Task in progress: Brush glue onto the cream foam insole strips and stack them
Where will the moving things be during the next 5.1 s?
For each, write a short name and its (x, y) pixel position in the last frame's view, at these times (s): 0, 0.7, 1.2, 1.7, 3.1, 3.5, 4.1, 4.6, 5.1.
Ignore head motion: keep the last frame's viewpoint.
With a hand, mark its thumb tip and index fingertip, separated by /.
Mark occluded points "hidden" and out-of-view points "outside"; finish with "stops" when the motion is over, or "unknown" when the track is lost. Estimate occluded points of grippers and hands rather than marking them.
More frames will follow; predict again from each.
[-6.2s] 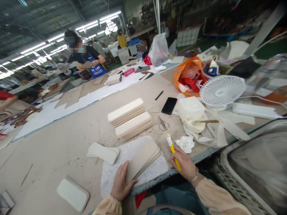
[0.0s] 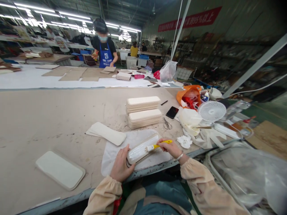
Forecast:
yellow-handled glue brush: (159, 145) (171, 136) (172, 138) (175, 139) (187, 126) (189, 128) (174, 134) (168, 134) (167, 134)
cream foam insole strip: (108, 134) (108, 134) (108, 134) (108, 134) (110, 132) (136, 128) (148, 148) (145, 149) (144, 149)
left hand: (132, 163)/(129, 145) (132, 163)/(130, 146) (131, 163)/(130, 146) (131, 162)/(130, 146) (117, 137)/(116, 137) (134, 133)/(130, 130) (134, 154)/(131, 158) (131, 156)/(127, 163) (133, 155)/(127, 151)
right hand: (159, 144)/(157, 146) (173, 135)/(171, 136) (171, 136)/(170, 138) (175, 138)/(174, 139) (194, 127)/(191, 128) (191, 131)/(189, 131) (169, 137)/(172, 137) (163, 138)/(164, 137) (163, 138)/(164, 136)

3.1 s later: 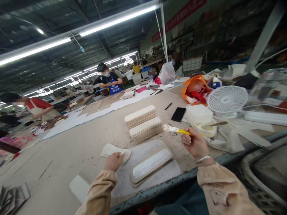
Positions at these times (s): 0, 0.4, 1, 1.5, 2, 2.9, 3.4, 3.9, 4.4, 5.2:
yellow-handled glue brush: (181, 131) (184, 133) (173, 142) (169, 143) (169, 143) (169, 139) (172, 138) (178, 138) (180, 138) (177, 138)
cream foam insole strip: (117, 151) (127, 145) (149, 163) (150, 164) (149, 165) (150, 164) (151, 163) (164, 167) (168, 169) (166, 172)
beige insole backing board: (152, 165) (152, 165) (152, 165) (152, 165) (152, 165) (151, 166) (151, 164) (164, 168) (168, 170) (166, 174)
left hand: (121, 155)/(121, 155) (116, 153)/(114, 151) (132, 172)/(132, 177) (134, 174)/(131, 182) (136, 172)/(131, 169) (144, 162)/(142, 152) (154, 155)/(153, 157) (161, 160)/(166, 164) (170, 190)/(172, 182) (165, 184)/(167, 173)
right hand: (189, 130)/(187, 132) (186, 137)/(186, 136) (167, 148)/(171, 146) (165, 148)/(166, 147) (166, 149)/(167, 146) (163, 149)/(168, 145) (163, 146)/(171, 144) (170, 143)/(177, 141) (172, 143)/(178, 140) (169, 144)/(176, 141)

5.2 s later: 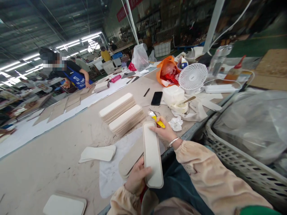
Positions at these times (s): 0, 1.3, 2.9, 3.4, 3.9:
yellow-handled glue brush: (157, 120) (157, 121) hidden hidden (152, 129)
cream foam insole strip: (152, 155) (155, 156) outside outside outside
beige insole backing board: (152, 156) (155, 157) outside outside outside
left hand: (152, 167)/(154, 155) (155, 158)/(155, 151) outside/(58, 210) outside/(54, 210) outside

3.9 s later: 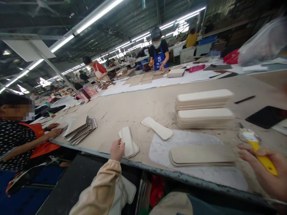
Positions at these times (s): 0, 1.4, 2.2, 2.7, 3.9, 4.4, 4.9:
yellow-handled glue brush: (258, 152) (208, 153) (241, 157) (202, 157) (236, 159) (209, 158) (202, 156)
cream foam insole strip: (127, 142) (139, 139) stops
beige insole backing board: (128, 142) (139, 140) stops
left hand: (126, 143)/(124, 140) (180, 161)/(176, 143) stops
right hand: (244, 152)/(258, 156) (209, 150)/(206, 154) (245, 154)/(238, 156) (201, 155)/(200, 159) (238, 158)/(234, 161) (212, 157)/(209, 160) (203, 155)/(200, 157)

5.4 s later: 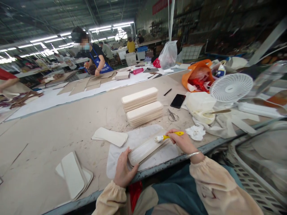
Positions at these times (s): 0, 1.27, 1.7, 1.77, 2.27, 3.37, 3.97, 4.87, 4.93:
yellow-handled glue brush: (168, 136) hidden (195, 121) (194, 120) (179, 126) (169, 129) (170, 128) (185, 122) (186, 122)
cream foam insole strip: (111, 137) (110, 136) (106, 134) (108, 132) (148, 143) (147, 147) (146, 148) (153, 143) (152, 144)
beige insole backing board: (147, 148) (147, 148) (147, 148) (147, 148) (147, 148) (147, 148) (147, 148) (152, 145) (152, 146)
left hand: (136, 163)/(129, 149) (123, 144)/(119, 138) (112, 138)/(113, 139) (111, 138)/(110, 137) (130, 149)/(127, 147) (131, 158)/(128, 157) (133, 157)/(129, 154) (133, 149)/(131, 141) (133, 150)/(130, 142)

